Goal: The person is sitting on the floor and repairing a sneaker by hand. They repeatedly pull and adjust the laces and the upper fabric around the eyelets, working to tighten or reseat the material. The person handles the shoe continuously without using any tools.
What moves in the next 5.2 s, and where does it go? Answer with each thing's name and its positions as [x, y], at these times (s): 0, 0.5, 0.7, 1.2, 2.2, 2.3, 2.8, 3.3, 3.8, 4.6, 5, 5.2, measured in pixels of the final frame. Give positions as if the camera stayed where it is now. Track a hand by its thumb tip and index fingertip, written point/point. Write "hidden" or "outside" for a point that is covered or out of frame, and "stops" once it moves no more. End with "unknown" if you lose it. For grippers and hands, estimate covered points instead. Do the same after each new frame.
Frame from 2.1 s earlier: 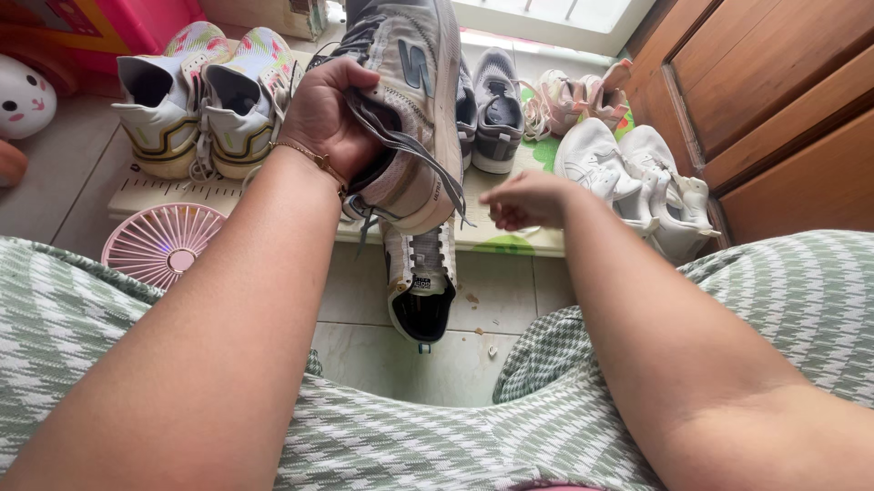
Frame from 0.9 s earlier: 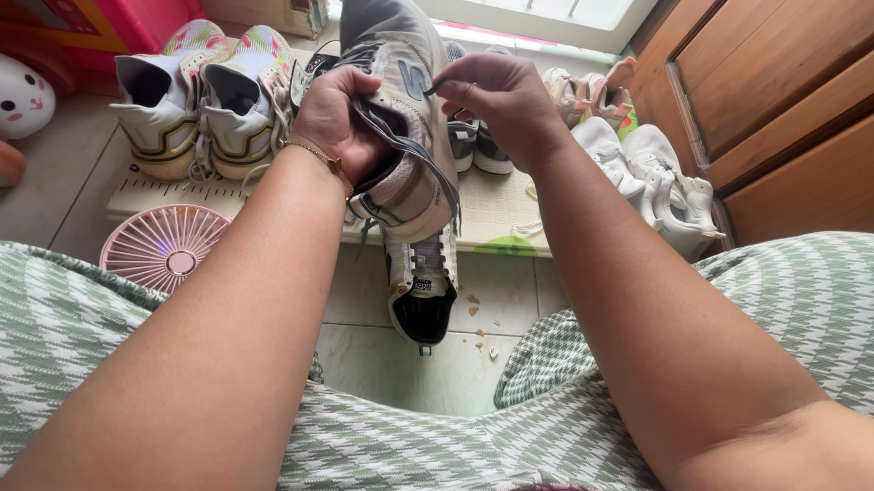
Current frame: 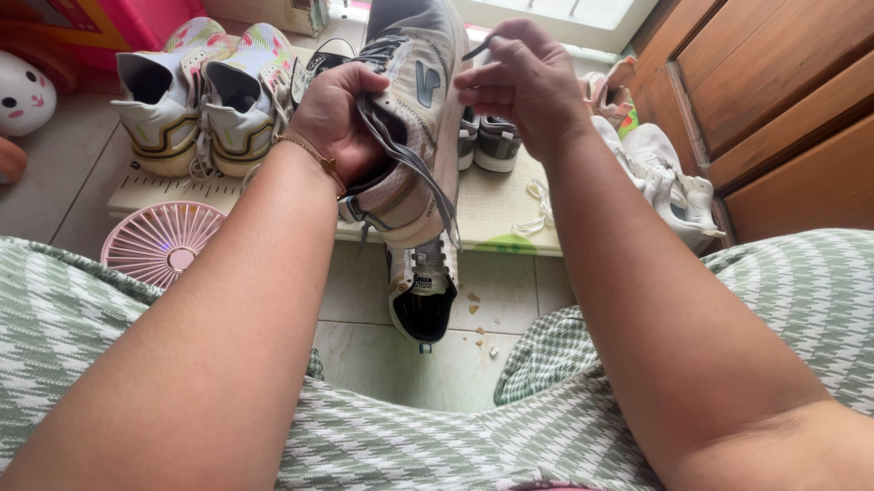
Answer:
gray and white laced sneaker: [410, 109] [399, 109] [401, 112] [414, 117] [375, 116] [358, 120] [389, 100] [405, 108] [402, 117] [410, 113] [393, 116] [403, 108]
straight dark trim strip: [475, 52] [488, 190] [492, 230] [499, 304] stops
bent dark trim strip: hidden hidden hidden hidden [475, 60] [487, 44] hidden hidden hidden hidden hidden hidden
left hand: [383, 72]/[413, 70] [379, 78]/[394, 77] [394, 88]/[392, 86] [419, 101]/[418, 94] [362, 82]/[374, 79] [341, 94]/[356, 85] [406, 86]/[398, 85] [413, 96]/[408, 89] [401, 111]/[404, 100] [410, 115]/[414, 106] [357, 90]/[368, 90] [348, 78]/[388, 73]
right hand: [498, 41]/[489, 40] [489, 141]/[488, 149] [477, 177]/[473, 173] [444, 97]/[443, 84] [491, 50]/[480, 53] [516, 35]/[511, 35] [421, 103]/[426, 104] [458, 86]/[453, 95] [500, 87]/[502, 86] [459, 90]/[460, 97] [483, 213]/[487, 211] [486, 260]/[482, 263]

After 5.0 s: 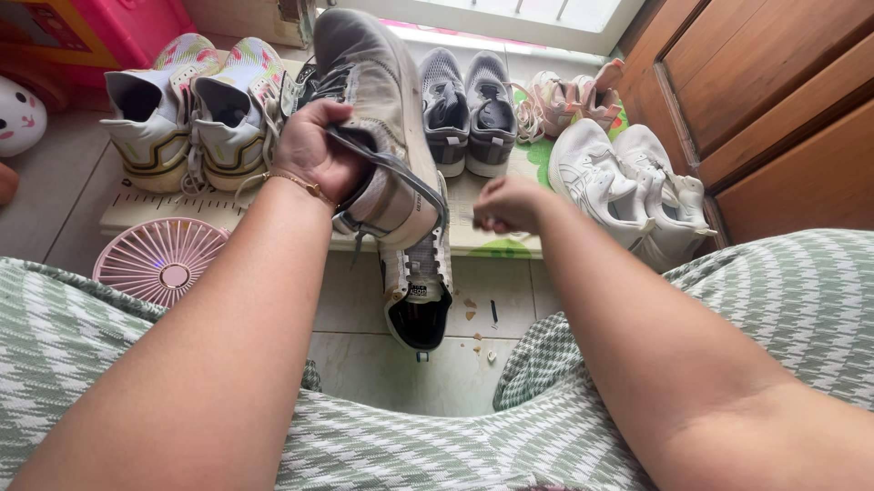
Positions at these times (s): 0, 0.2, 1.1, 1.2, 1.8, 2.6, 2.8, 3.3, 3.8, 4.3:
gray and white laced sneaker: [382, 123] [392, 115] [417, 103] [415, 103] [416, 96] [419, 103] [413, 104] [389, 99] stops
left hand: [345, 97]/[356, 97] [336, 86]/[375, 80] [418, 69]/[426, 81] [413, 65]/[418, 69] [424, 78]/[406, 80] [429, 89]/[421, 89] [421, 86]/[407, 91] [381, 73]/[360, 79] [387, 65]/[378, 75] [378, 64]/[370, 75]
right hand: [475, 217]/[479, 214] [480, 263]/[476, 266] [445, 64]/[439, 40] [446, 60]/[444, 35] [437, 59]/[443, 57] [467, 62]/[466, 65] [442, 78]/[440, 76] [416, 104]/[408, 92] [421, 113]/[415, 107] [420, 98]/[416, 96]

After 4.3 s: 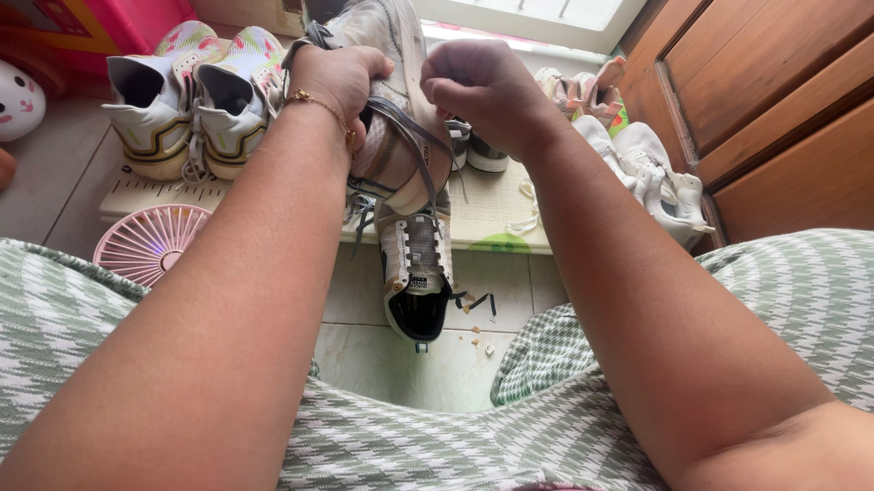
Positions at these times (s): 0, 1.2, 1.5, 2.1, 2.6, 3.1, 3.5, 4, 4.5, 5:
gray and white laced sneaker: [391, 95] [388, 109] [391, 110] [388, 107] [393, 109] [386, 112] [395, 112] [416, 103] [428, 89] [422, 90]
left hand: [385, 57]/[376, 67] [390, 81]/[380, 87] [397, 81]/[393, 87] [376, 72]/[379, 79] [378, 81]/[381, 87] [375, 94]/[377, 96] [391, 101]/[387, 100] [421, 91]/[410, 89] [444, 91]/[433, 84] [427, 88]/[415, 88]
right hand: [427, 92]/[422, 90] [413, 127]/[409, 119] [418, 130]/[412, 118] [490, 228]/[492, 239] [484, 286]/[487, 280] [481, 269]/[490, 268] [476, 99]/[474, 94] [442, 66]/[446, 59] [459, 66]/[472, 67] [458, 87]/[462, 86]

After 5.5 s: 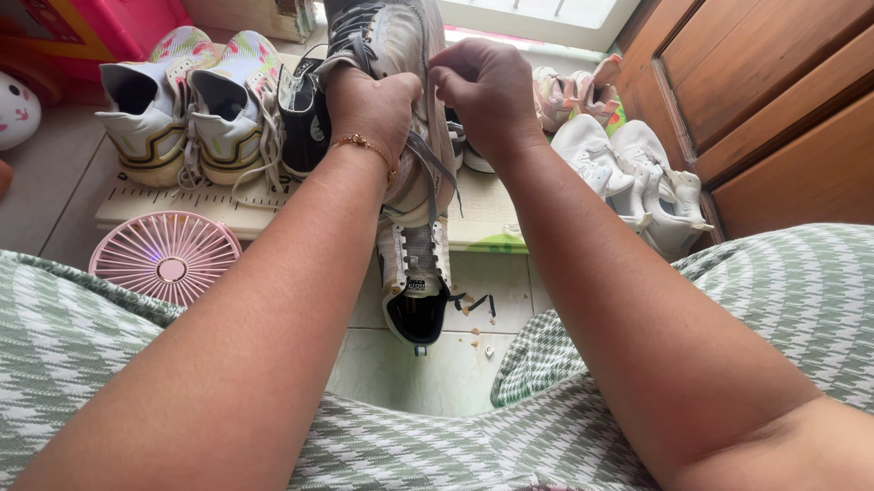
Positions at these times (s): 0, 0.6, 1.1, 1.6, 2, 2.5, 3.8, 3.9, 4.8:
gray and white laced sneaker: [406, 95] [408, 117] [406, 112] [419, 114] [416, 112] [410, 114] [373, 96] [373, 94] [346, 72]
left hand: [412, 83]/[399, 83] [409, 120]/[400, 107] [416, 138]/[412, 125] [410, 115]/[406, 118] [410, 124]/[412, 119] [402, 133]/[400, 128] [250, 51]/[327, 40] [250, 50]/[327, 39] [386, 45]/[419, 69]
right hand: [436, 70]/[431, 62] [465, 124]/[469, 128] [469, 168]/[471, 165] [465, 72]/[483, 44] [462, 64]/[461, 50] [455, 88]/[454, 84] [464, 268]/[457, 260] [459, 246]/[459, 236] [438, 59]/[420, 81]

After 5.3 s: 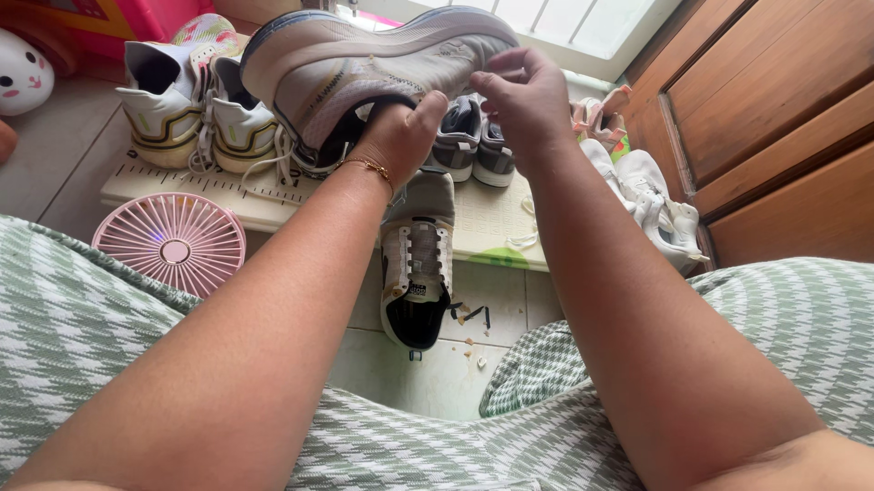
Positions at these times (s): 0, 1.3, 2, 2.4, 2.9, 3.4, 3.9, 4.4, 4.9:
gray and white laced sneaker: [371, 75] [393, 71] [442, 100] [465, 108] [435, 94] [415, 84] [413, 89] [424, 100] [433, 103]
left hand: [440, 96]/[441, 119] [440, 109]/[444, 130] [382, 32]/[473, 51] [426, 78]/[467, 81] [452, 98]/[475, 82] [444, 95]/[467, 92] [441, 84]/[468, 74] [436, 81]/[458, 75] [427, 82]/[449, 80]
right hand: [475, 73]/[488, 64] [487, 58]/[488, 42] [479, 54]/[491, 17] [493, 52]/[495, 28] [510, 68]/[507, 52] [505, 76]/[504, 69] [515, 66]/[510, 66] [511, 58]/[511, 56] [524, 45]/[523, 44]

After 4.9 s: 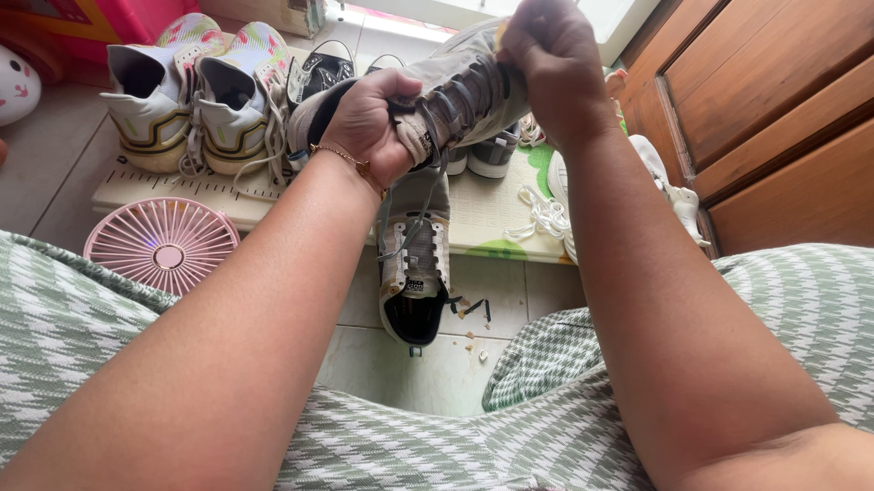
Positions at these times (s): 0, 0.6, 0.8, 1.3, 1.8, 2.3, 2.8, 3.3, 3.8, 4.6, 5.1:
gray and white laced sneaker: [421, 95] [405, 87] [411, 88] [423, 100] [429, 88] [394, 84] [396, 89] [402, 98] [405, 100] [397, 102] [376, 105]
left hand: [413, 74]/[436, 71] [411, 66]/[436, 61] [415, 67]/[444, 64] [409, 64]/[438, 67] [387, 62]/[413, 65] [424, 74]/[430, 74] [424, 95]/[430, 99] [425, 106]/[429, 111] [432, 107]/[435, 109] [425, 134]/[426, 143] [393, 113]/[396, 121]
right hand: [510, 32]/[509, 31] [494, 52]/[486, 42] [484, 61]/[480, 53] [493, 61]/[497, 54] [518, 34]/[515, 38] [482, 58]/[478, 47] [484, 71]/[485, 72] [472, 77]/[468, 81] [474, 76]/[475, 79] [482, 103]/[484, 111] [482, 259]/[484, 260]

